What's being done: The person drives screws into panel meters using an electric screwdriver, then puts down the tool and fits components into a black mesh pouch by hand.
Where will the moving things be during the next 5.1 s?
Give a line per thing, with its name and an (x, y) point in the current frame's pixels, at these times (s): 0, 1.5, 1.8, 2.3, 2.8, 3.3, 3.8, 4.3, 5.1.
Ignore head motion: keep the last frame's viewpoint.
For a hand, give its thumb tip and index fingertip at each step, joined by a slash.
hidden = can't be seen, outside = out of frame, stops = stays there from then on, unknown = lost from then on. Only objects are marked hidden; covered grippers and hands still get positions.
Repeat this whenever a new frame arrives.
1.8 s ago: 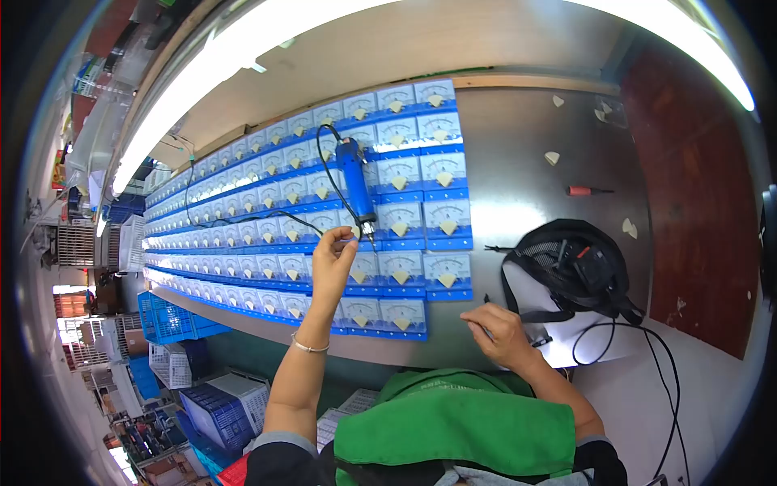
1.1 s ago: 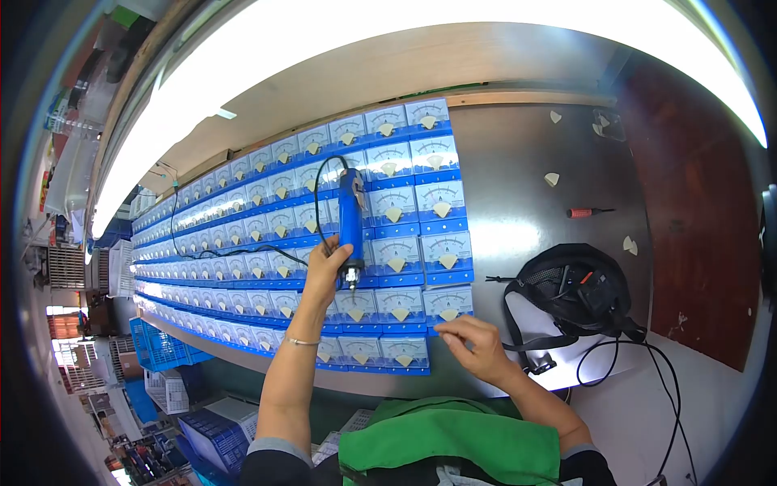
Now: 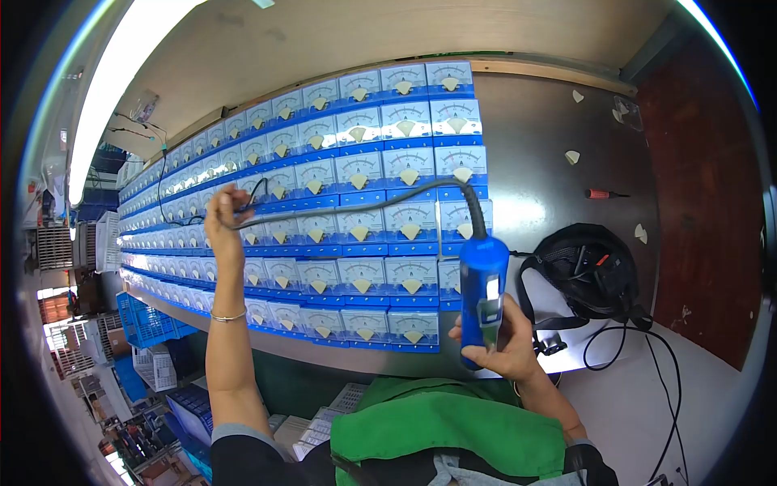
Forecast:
blue corded electric screwdriver: (482, 301) (544, 314) (542, 308) (538, 294) (527, 292) (496, 288) (467, 299) (478, 277) (434, 271)
left hand: (225, 196)/(235, 187) (424, 236)/(434, 225) (465, 218)/(473, 208) (464, 214)/(472, 207) (464, 213)/(470, 206) (452, 214)/(455, 203) (452, 216)/(455, 207) (388, 214)/(392, 201) (389, 214)/(391, 205)
right hand: (466, 352)/(474, 297) (505, 284)/(555, 254) (508, 275)/(557, 250) (501, 265)/(546, 238) (487, 257)/(510, 234) (456, 265)/(495, 230) (434, 267)/(445, 252) (435, 256)/(468, 218) (392, 258)/(420, 214)

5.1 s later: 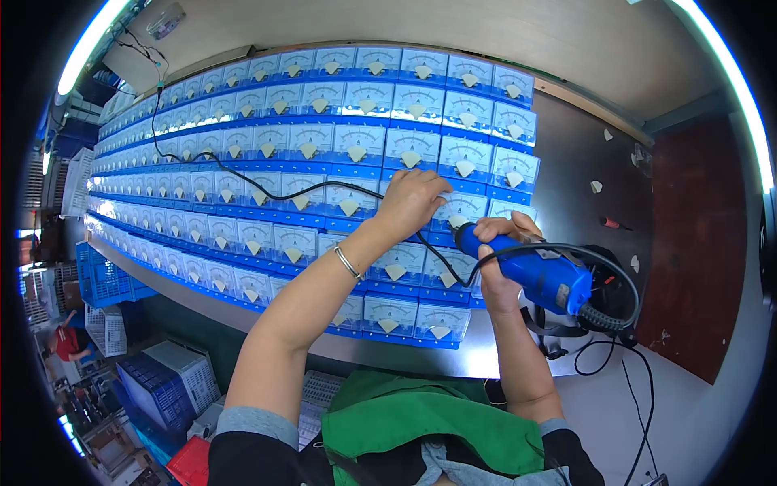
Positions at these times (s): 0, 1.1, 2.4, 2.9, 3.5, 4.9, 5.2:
blue corded electric screwdriver: (526, 267) (517, 258) (468, 275) (454, 236) (445, 223) (414, 224) (401, 239)
left hand: (441, 201)/(447, 192) (442, 201)/(446, 191) (399, 204)/(406, 187) (400, 204)/(405, 186) (353, 186)/(359, 168) (342, 193)/(348, 178) (333, 190)/(344, 175)
right hand: (473, 248)/(517, 210) (468, 244)/(502, 209) (420, 248)/(438, 230) (400, 232)/(427, 179) (390, 224)/(408, 177) (365, 225)/(368, 183) (355, 229)/(356, 195)

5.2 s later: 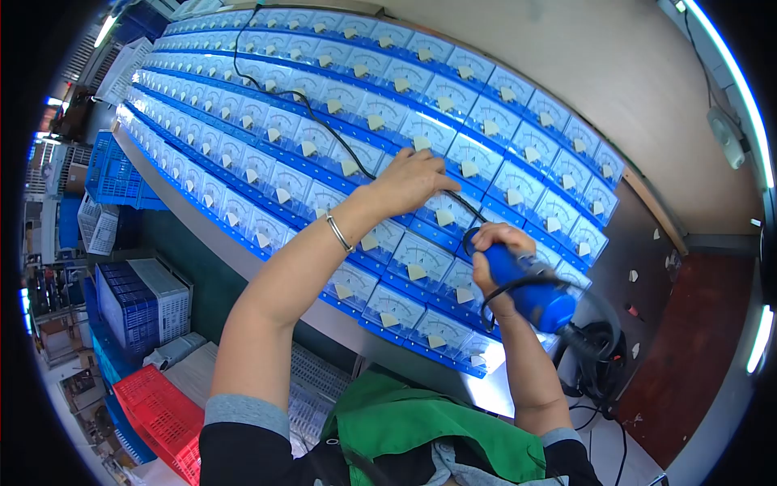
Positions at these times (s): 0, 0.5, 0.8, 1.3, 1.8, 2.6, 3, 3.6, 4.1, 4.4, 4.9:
blue corded electric screwdriver: (520, 281) (508, 239) (503, 236) (481, 251) (589, 357) (616, 348) (620, 350) (619, 345) (622, 358) (619, 368) (619, 401)
left hand: (436, 196)/(453, 185) (434, 196)/(442, 184) (434, 196)/(442, 184) (433, 192)/(442, 181) (447, 195)/(456, 178) (515, 191)/(537, 178) (500, 197)/(531, 173) (459, 167)/(483, 143) (420, 142)/(440, 121) (417, 143)/(440, 120) (532, 237)/(542, 233)
right hand: (472, 252)/(497, 225) (454, 223)/(490, 181) (450, 221)/(484, 180) (430, 233)/(441, 202) (557, 332)/(605, 310) (594, 322)/(635, 308) (598, 322)/(637, 311) (600, 320)/(635, 302) (608, 334)/(637, 318) (606, 345)/(635, 327) (609, 380)/(638, 367)

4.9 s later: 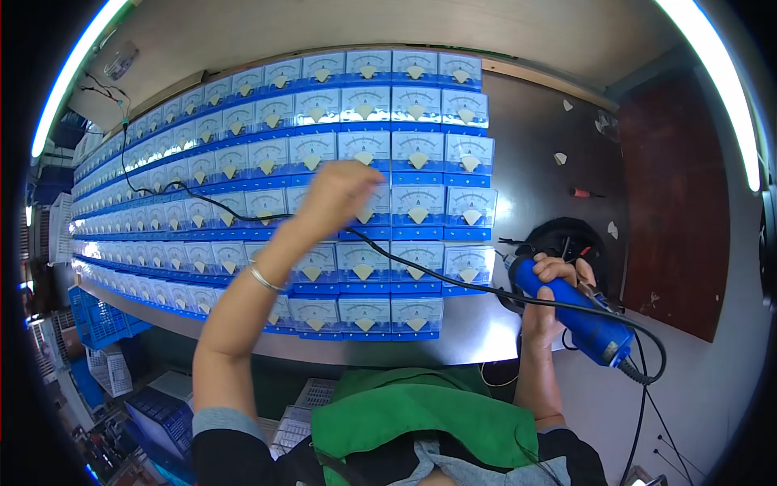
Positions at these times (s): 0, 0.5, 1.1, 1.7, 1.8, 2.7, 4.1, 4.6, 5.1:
blue corded electric screwdriver: (573, 310) (567, 293) (554, 336) (549, 336) (546, 336) (499, 345) (471, 324) (464, 319) (454, 326)
left hand: (374, 188)/(380, 179) (464, 206)/(475, 188) (453, 262)/(465, 250) (455, 260)/(468, 249) (455, 261)/(467, 250) (453, 258)/(460, 246) (406, 256)/(410, 243) stops
right hand: (541, 291)/(582, 257) (535, 265)/(574, 241) (521, 321)/(564, 291) (516, 317)/(555, 293) (508, 312)/(537, 291) (463, 324)/(483, 313) (422, 312)/(449, 276) (416, 308)/(443, 270) (408, 320)/(434, 280)

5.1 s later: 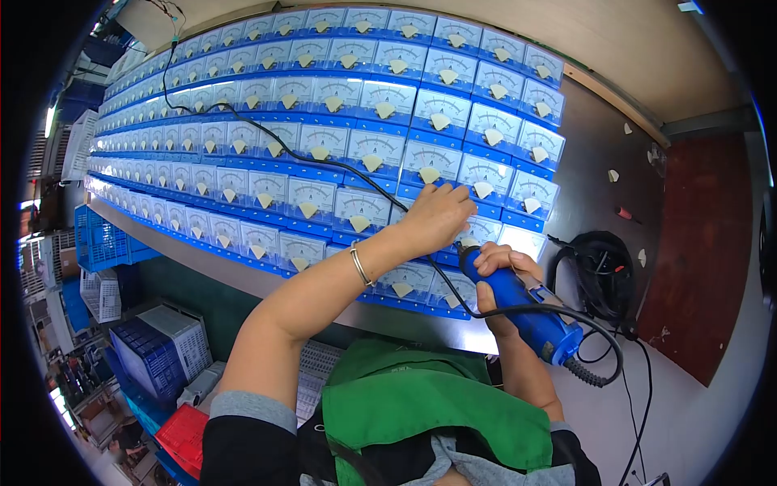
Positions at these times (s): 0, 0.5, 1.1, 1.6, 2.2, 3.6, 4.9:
blue corded electric screwdriver: (522, 304) (492, 322) (503, 294) (504, 277) (464, 260) (429, 254) (385, 239)
left hand: (462, 229)/(471, 217) (461, 228)/(472, 214) (412, 218)/(422, 203) (413, 220)/(414, 216) (401, 219)/(413, 212) (353, 214)/(357, 200) (344, 202)/(349, 185)
right hand: (472, 290)/(514, 252) (450, 287)/(467, 273) (452, 279)/(490, 236) (448, 265)/(471, 228) (409, 256)/(433, 207) (378, 257)/(393, 205) (337, 244)/(345, 190)

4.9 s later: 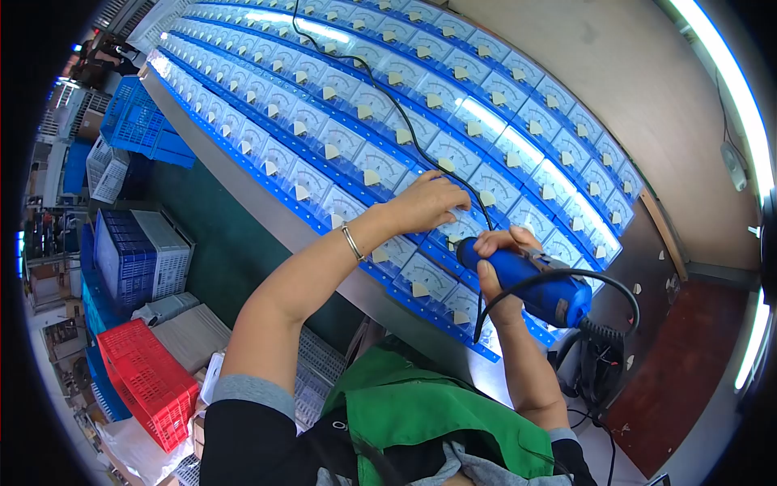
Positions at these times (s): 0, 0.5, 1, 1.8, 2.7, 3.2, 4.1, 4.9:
blue corded electric screwdriver: (527, 281) (508, 267) (509, 269) (583, 328) (556, 416) (553, 415) (565, 406) (524, 421)
left hand: (450, 221)/(464, 209) (450, 221)/(462, 209) (451, 222)/(461, 210) (458, 219)/(474, 207) (502, 333)/(520, 332) (500, 330)/(519, 329) (501, 334)/(513, 332) (494, 326)/(515, 323)
right hand: (476, 264)/(514, 228) (458, 254)/(494, 215) (457, 257)/(493, 215) (547, 313)/(593, 276) (529, 395)/(571, 384) (528, 393)/(569, 380) (540, 388)/(571, 372) (508, 390)/(550, 389)

